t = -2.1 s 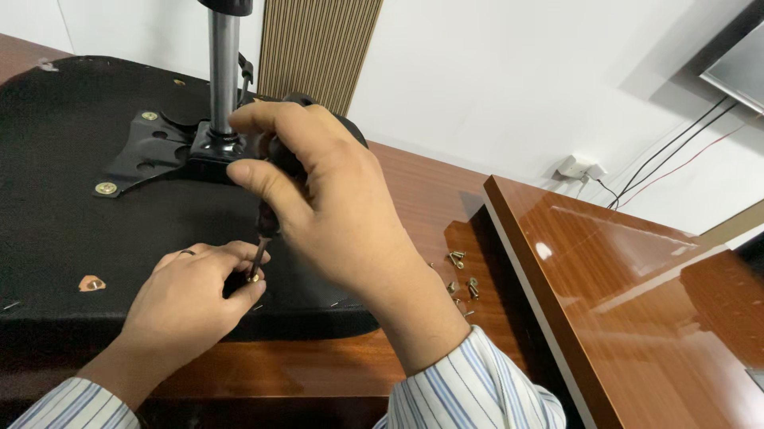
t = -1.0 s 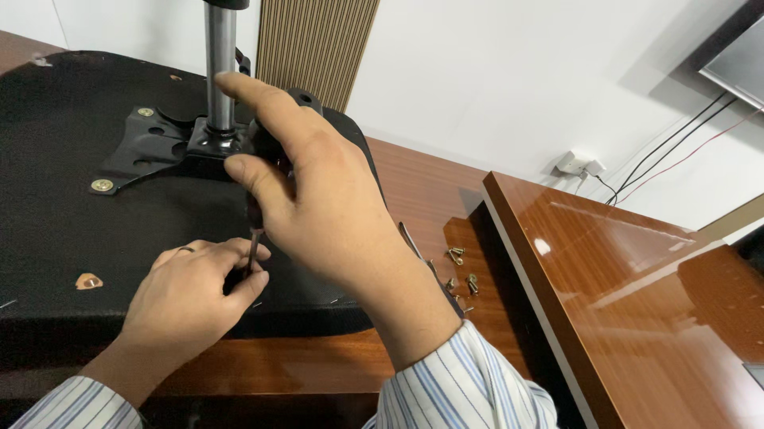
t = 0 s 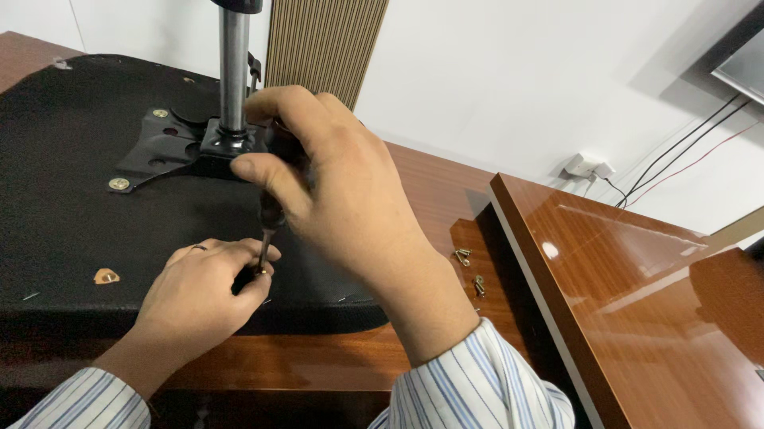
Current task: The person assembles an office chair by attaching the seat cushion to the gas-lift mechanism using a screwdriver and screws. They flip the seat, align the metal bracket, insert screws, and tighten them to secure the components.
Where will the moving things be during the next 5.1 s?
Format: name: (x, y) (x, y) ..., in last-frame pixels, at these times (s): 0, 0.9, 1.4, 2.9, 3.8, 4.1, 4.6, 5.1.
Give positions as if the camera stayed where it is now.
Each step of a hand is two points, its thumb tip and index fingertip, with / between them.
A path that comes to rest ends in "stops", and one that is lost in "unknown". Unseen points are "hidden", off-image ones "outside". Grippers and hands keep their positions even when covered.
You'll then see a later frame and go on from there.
red and black screwdriver: (271, 205) (269, 219) (267, 220) (247, 163) (267, 204) (271, 209) (274, 220) (268, 222)
left hand: (273, 275)/(271, 260) (285, 276)/(260, 255) (280, 276)/(273, 267) (282, 278)/(273, 274) (279, 282)/(280, 258) (278, 283)/(279, 259) (277, 285)/(268, 261) (288, 278)/(267, 267)
right hand: (246, 167)/(260, 115) (233, 174)/(253, 103) (243, 181)/(239, 100) (245, 175)/(183, 107) (246, 174)/(245, 92) (247, 175)/(242, 100) (250, 185)/(259, 115) (236, 178)/(251, 103)

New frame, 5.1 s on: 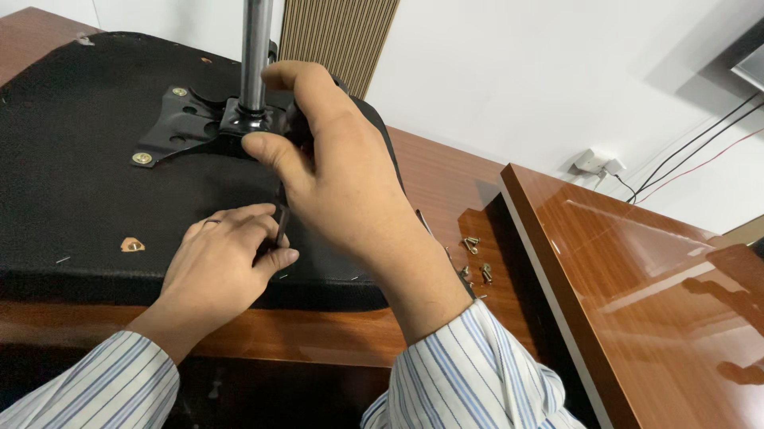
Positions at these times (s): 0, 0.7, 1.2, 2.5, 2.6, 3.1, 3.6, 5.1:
red and black screwdriver: (284, 193) (280, 185) (279, 198) (276, 167) (278, 172) (280, 179) (287, 141) (289, 181)
left hand: (298, 254)/(277, 243) (283, 252)/(275, 245) (285, 253)/(285, 247) (290, 180)/(284, 152) (296, 189)/(278, 154) (298, 196)/(274, 159) (285, 194)/(269, 166) (303, 200)/(280, 166)
right hand: (255, 148)/(272, 74) (258, 146)/(269, 66) (238, 149)/(256, 71) (250, 130)/(264, 54) (248, 134)/(263, 53) (255, 138)/(264, 94) (252, 143)/(277, 90) (261, 138)/(268, 77)

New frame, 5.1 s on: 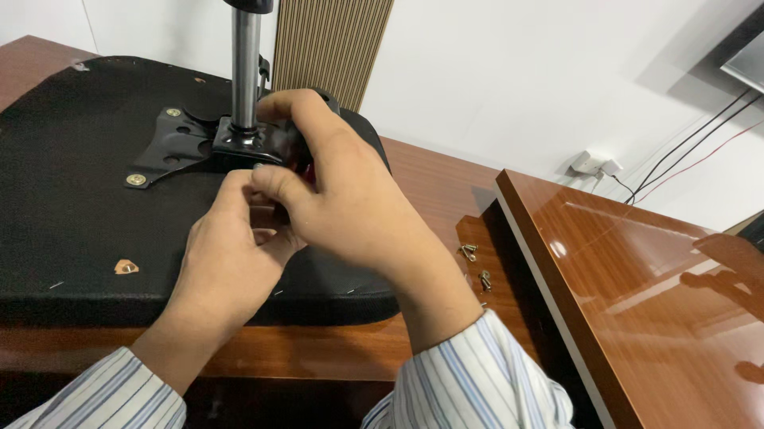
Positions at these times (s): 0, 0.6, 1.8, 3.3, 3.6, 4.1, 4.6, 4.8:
red and black screwdriver: (286, 205) (287, 204) (277, 164) (289, 192) (284, 169) (271, 172) (294, 164) (296, 171)
left hand: (302, 222)/(279, 189) (296, 214)/(282, 185) (294, 218)/(260, 171) (274, 210)/(269, 159) (260, 213)/(258, 168) (277, 210)/(260, 142) (294, 214)/(263, 154) (291, 231)/(263, 187)
right hand: (256, 167)/(262, 108) (259, 174)/(276, 126) (240, 170)/(252, 116) (255, 161)/(266, 112) (260, 178)/(272, 97) (241, 174)/(246, 112) (246, 163)/(270, 130) (244, 172)/(267, 143)

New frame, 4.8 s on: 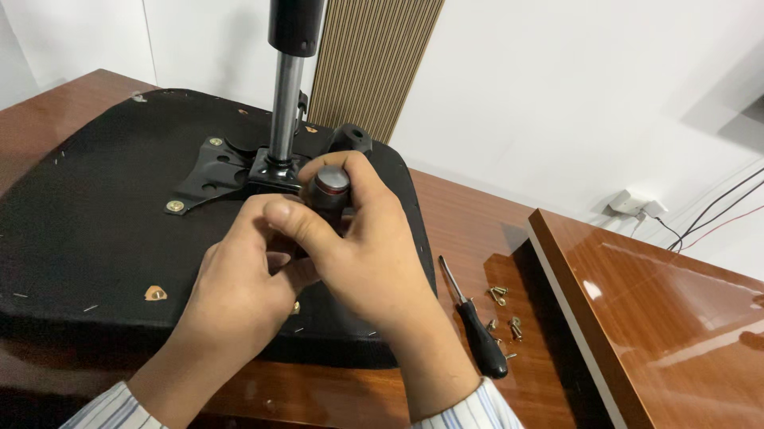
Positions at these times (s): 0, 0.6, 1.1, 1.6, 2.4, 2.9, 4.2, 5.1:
red and black screwdriver: (325, 205) (308, 231) (307, 234) (309, 233) (313, 231) stops
left hand: (316, 261)/(293, 217) (303, 248)/(312, 208) (314, 259)/(306, 211) (309, 257)/(299, 209) (308, 250)/(307, 210) (310, 244)/(312, 202) (316, 255)/(311, 203) (317, 247)/(305, 210)
right hand: (278, 208)/(301, 180) (279, 194)/(299, 156) (279, 207)/(294, 155) (283, 209)/(309, 160) (291, 204)/(306, 152) (294, 210)/(305, 154) (293, 207)/(316, 165) (301, 205)/(305, 155)

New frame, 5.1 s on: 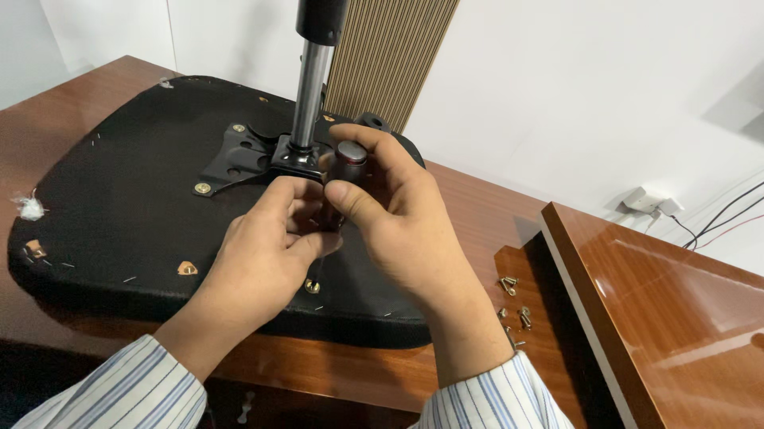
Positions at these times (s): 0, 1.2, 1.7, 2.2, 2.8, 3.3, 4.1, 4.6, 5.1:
left hand: (336, 232)/(324, 196) (338, 244)/(324, 208) (332, 249)/(315, 210) (326, 238)/(319, 201) (334, 238)/(337, 197) (329, 236)/(324, 193) (320, 233)/(322, 206) (323, 235)/(328, 209) (323, 235)/(328, 215)
right hand: (326, 188)/(330, 139) (309, 189)/(330, 149) (310, 202)/(335, 166) (308, 196)/(331, 148) (310, 189)/(316, 141) (300, 192)/(316, 147) (317, 201)/(326, 138) (316, 190)/(329, 141) (321, 192)/(346, 139)

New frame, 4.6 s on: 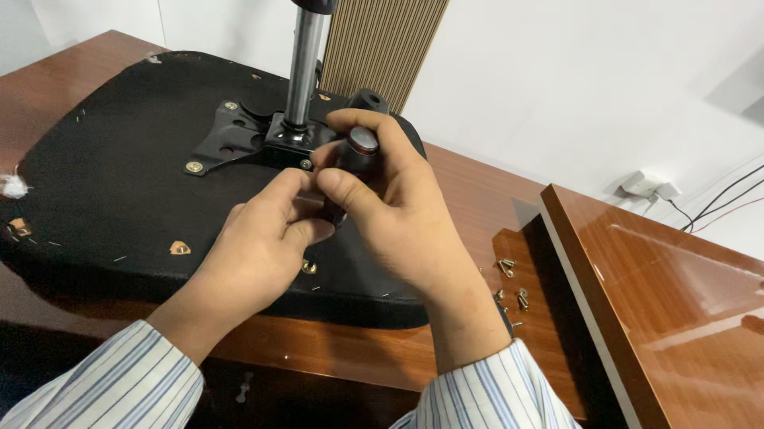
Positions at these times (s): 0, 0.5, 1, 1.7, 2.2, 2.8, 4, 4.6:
red and black screwdriver: (338, 203) (338, 203) (336, 199) (327, 194) (331, 201) (337, 199) (482, 242) (456, 278)
left hand: (322, 217)/(327, 191) (322, 218)/(328, 197) (327, 226)/(329, 209) (326, 215)/(332, 186) (333, 221)/(335, 201) (322, 221)/(334, 195) (322, 263)/(322, 242) (331, 262)/(333, 258)
right hand: (315, 168)/(329, 117) (319, 172)/(347, 116) (317, 171)/(332, 116) (309, 164)/(337, 118) (307, 166)/(337, 129) (311, 181)/(345, 147) (535, 248)/(545, 250) (456, 299)/(471, 310)

